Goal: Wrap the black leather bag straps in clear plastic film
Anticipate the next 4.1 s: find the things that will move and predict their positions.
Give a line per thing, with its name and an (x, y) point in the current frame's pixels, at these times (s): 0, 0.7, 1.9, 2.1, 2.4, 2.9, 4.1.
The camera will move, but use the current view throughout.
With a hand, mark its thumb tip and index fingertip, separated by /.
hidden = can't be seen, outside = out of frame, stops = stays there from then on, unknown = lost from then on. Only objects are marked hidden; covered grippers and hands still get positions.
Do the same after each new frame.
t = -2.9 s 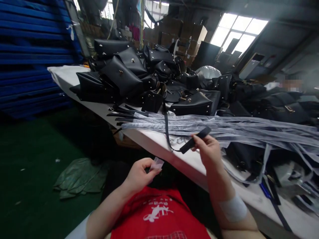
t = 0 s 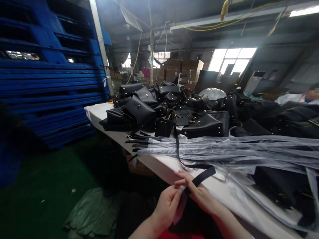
black leather strap: (203, 175) (194, 165) (184, 168) (183, 169) (197, 161) (189, 160) (217, 120)
clear plastic sleeve: (180, 204) (179, 204) (177, 203) hidden hidden hidden (201, 173)
left hand: (181, 190)/(182, 208) (182, 185)/(181, 200) (176, 195)/(181, 195) unknown
right hand: (186, 180)/(175, 184) (189, 167)/(180, 166) (184, 177)/(173, 176) (184, 195)/(173, 189) (193, 174)/(178, 179) (189, 171)/(178, 165) (231, 94)/(204, 107)

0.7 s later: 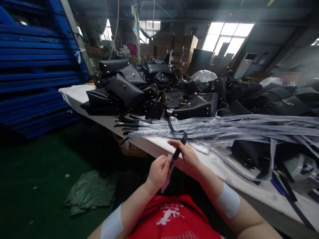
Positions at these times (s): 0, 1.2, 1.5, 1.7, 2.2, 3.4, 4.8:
black leather strap: (181, 142) (172, 145) (171, 145) (184, 138) (177, 136) (205, 93) (210, 103)
clear plastic sleeve: (168, 174) (166, 173) hidden hidden hidden (186, 144) (185, 150)
left hand: (170, 159)/(170, 171) (165, 167)/(170, 167) unknown
right hand: (177, 143)/(169, 144) (172, 152)/(163, 152) (171, 165)/(161, 162) (180, 148)/(167, 154) (176, 145)/(167, 142) (220, 62)/(192, 80) (237, 55)/(211, 66)

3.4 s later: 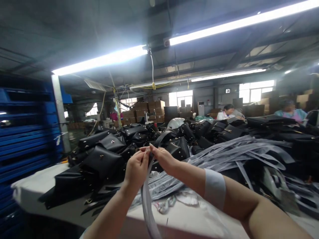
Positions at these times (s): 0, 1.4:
black leather strap: (152, 154) (161, 157)
clear plastic sleeve: (147, 202) (149, 209)
left hand: (151, 154)/(152, 165) (163, 159)/(161, 168)
right hand: (151, 138)/(144, 148) (165, 127)/(154, 135)

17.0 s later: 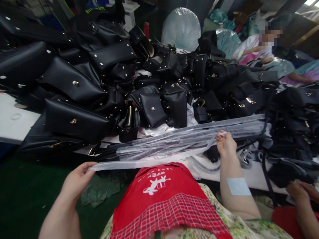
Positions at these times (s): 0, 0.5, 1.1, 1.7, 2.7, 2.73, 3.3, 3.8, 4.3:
clear plastic sleeve: (157, 158) (159, 154) (173, 143) (169, 142) (164, 149) (164, 149) (167, 147) (168, 126) (164, 135)
left hand: (105, 165)/(104, 163) (160, 157)/(160, 147) (135, 165)/(133, 162) (136, 165)/(136, 164) (147, 150)/(144, 139) (147, 150)/(144, 140) (151, 156)/(146, 143) (149, 159)/(148, 148) (147, 149)/(149, 140)
right hand: (225, 131)/(220, 131) (161, 153)/(156, 152) (157, 133)/(157, 130) (162, 129)/(160, 125) (163, 139)/(163, 138) (163, 140)/(163, 138) (164, 137)/(165, 136) (159, 122)/(161, 121) (166, 134)/(167, 132)

